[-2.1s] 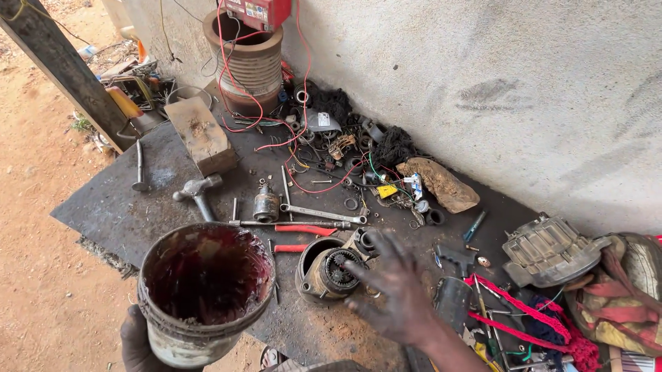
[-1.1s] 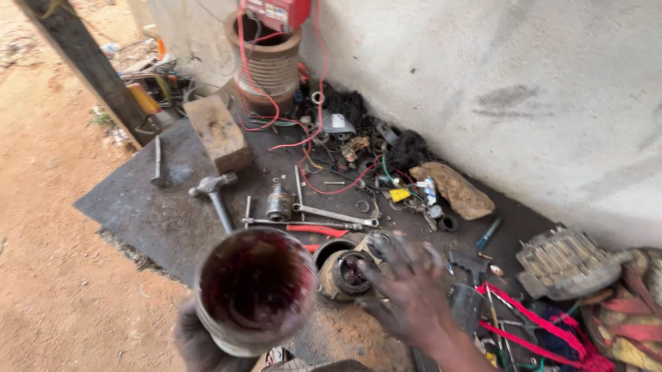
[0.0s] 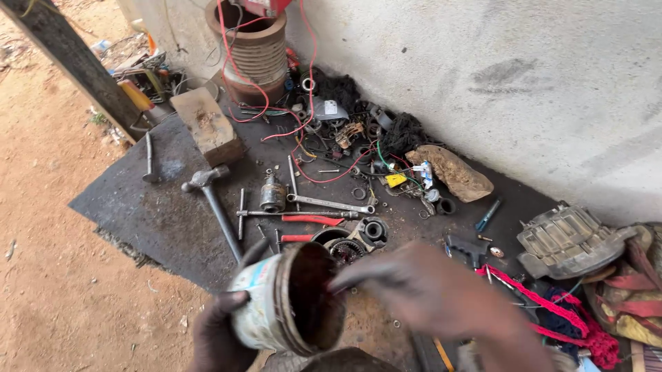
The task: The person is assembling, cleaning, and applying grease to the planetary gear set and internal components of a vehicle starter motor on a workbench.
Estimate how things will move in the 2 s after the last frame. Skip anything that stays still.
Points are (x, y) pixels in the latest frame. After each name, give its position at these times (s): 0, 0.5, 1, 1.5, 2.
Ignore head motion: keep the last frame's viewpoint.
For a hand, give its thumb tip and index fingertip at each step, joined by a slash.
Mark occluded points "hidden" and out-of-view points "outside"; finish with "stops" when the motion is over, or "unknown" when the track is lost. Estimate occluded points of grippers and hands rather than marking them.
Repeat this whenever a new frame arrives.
white grease tub: (288, 300) (243, 295) (241, 300) (243, 303) (307, 304)
left hand: (238, 298)/(270, 248) (189, 302)/(218, 252) (189, 304)/(223, 256) (184, 310)/(223, 272) (251, 301)/(294, 241)
right hand: (377, 299)/(346, 290) (389, 284)/(353, 256) (380, 272)/(364, 256) (402, 289)/(366, 263) (347, 327)/(337, 313)

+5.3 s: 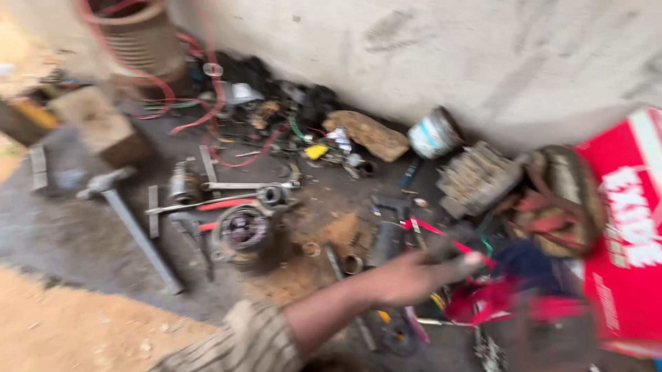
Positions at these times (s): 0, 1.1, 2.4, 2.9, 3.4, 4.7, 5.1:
round metal gear cover plate: (399, 336) (407, 256) (406, 252) (391, 259) (400, 258) (383, 268) (379, 270)
red and navy rag: (512, 284) (572, 281) (406, 274) (407, 280) (415, 274) (433, 262) (399, 275)
left hand: (473, 269)/(459, 244) (393, 235)/(429, 251) (347, 218)/(421, 246) (334, 214)/(420, 238) (342, 220)/(432, 247) (342, 207)/(410, 254) (340, 217)/(400, 256)
right hand: (499, 319)/(509, 302) (577, 289)/(588, 287) (395, 302)/(408, 272) (376, 300)/(380, 274) (395, 289)/(391, 261) (416, 303)/(402, 279) (386, 308)/(381, 288)

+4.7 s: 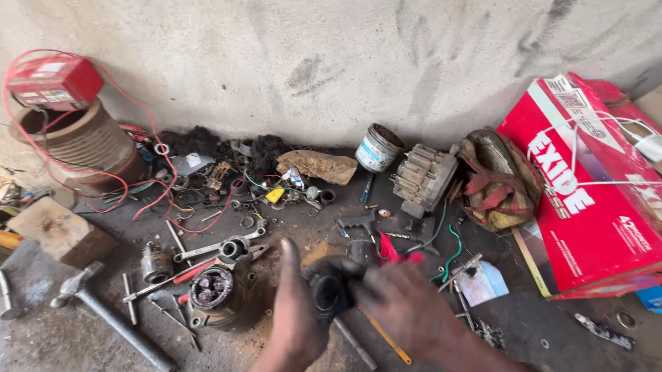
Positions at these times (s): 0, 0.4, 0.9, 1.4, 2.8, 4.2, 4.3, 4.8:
red and navy rag: (372, 274) (340, 297) (358, 288) (340, 292) (401, 288) (354, 297) (358, 305) (335, 300)
left hand: (282, 248)/(352, 273) (285, 257)/(348, 277) (291, 259)/(328, 261) (291, 254)/(343, 267) (298, 251)/(349, 267) (326, 270)/(323, 243) (321, 268)/(329, 247) (289, 254)/(340, 254)
right hand: (376, 317)/(359, 298) (352, 330)/(341, 312) (368, 301)/(355, 278) (344, 300)/(341, 285) (412, 257)/(399, 248) (352, 282)/(360, 270) (370, 282)/(372, 261) (339, 310)/(327, 278)

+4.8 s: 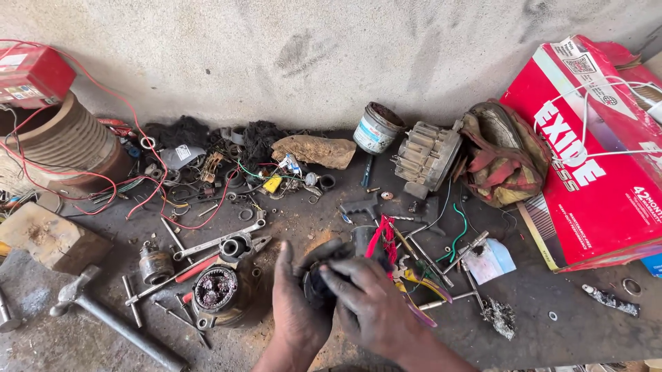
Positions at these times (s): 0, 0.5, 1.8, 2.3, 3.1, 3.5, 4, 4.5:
round metal gear cover plate: (318, 284) (322, 282) (304, 336) (233, 360) (242, 250) (219, 292) (198, 285) (219, 292)
red and navy rag: (336, 284) (339, 282) (429, 221) (467, 232) stops
left hand: (283, 246)/(337, 242) (278, 245)/(336, 244) (332, 310)/(324, 341) (231, 338)/(251, 312) (173, 297)/(179, 273) (203, 329)/(187, 269) (191, 318)/(195, 256) (186, 318)/(202, 259)
right hand: (340, 300)/(326, 269) (341, 295)/(333, 266) (429, 220)/(428, 203) (434, 199)/(438, 174) (254, 249)/(261, 233) (244, 307)/(253, 266) (252, 322)/(260, 291) (249, 320)/(258, 283)

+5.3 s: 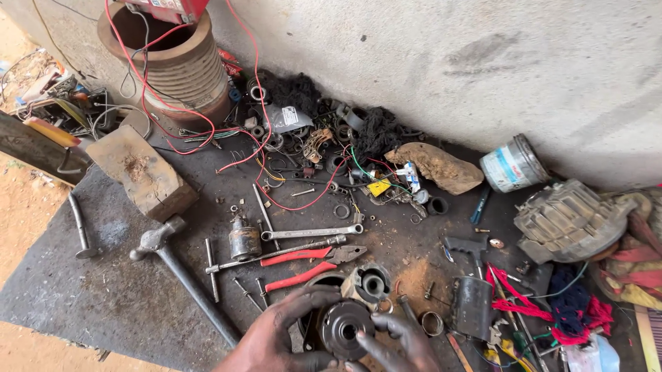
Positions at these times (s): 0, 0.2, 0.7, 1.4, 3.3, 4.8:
red and navy rag: (574, 307) (574, 307) (574, 307) (574, 307) (573, 317) outside
dark cylindrical motor body: (472, 307) (472, 307) (472, 307) (472, 307) (472, 307) outside
left hand: (329, 362)/(338, 296) (329, 363)/(338, 298) (331, 364)/(346, 309) (335, 331)/(338, 297) unknown
right hand: (359, 356)/(362, 330) (366, 348)/(370, 332) outside/(363, 348) (345, 327)/(387, 269) (573, 326)/(582, 312) outside

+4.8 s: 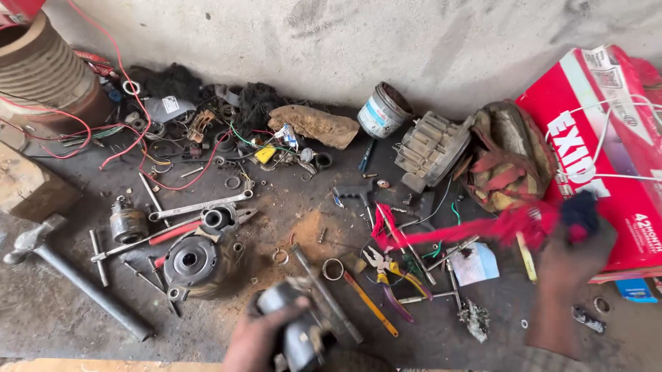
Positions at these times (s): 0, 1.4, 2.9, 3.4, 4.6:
red and navy rag: (553, 219) (464, 252) stops
dark cylindrical motor body: (295, 325) (285, 349) (275, 355) (279, 357) (274, 345)
orange hacksaw blade: (370, 304) (362, 322) hidden (432, 320) (301, 289)
left hand: (306, 309)/(288, 289) (300, 339)/(289, 320) (291, 356)/(284, 333) (296, 355)/(286, 333) (299, 358)/(288, 329)
right hand: (558, 227)/(579, 220) (370, 331)/(376, 315) unknown

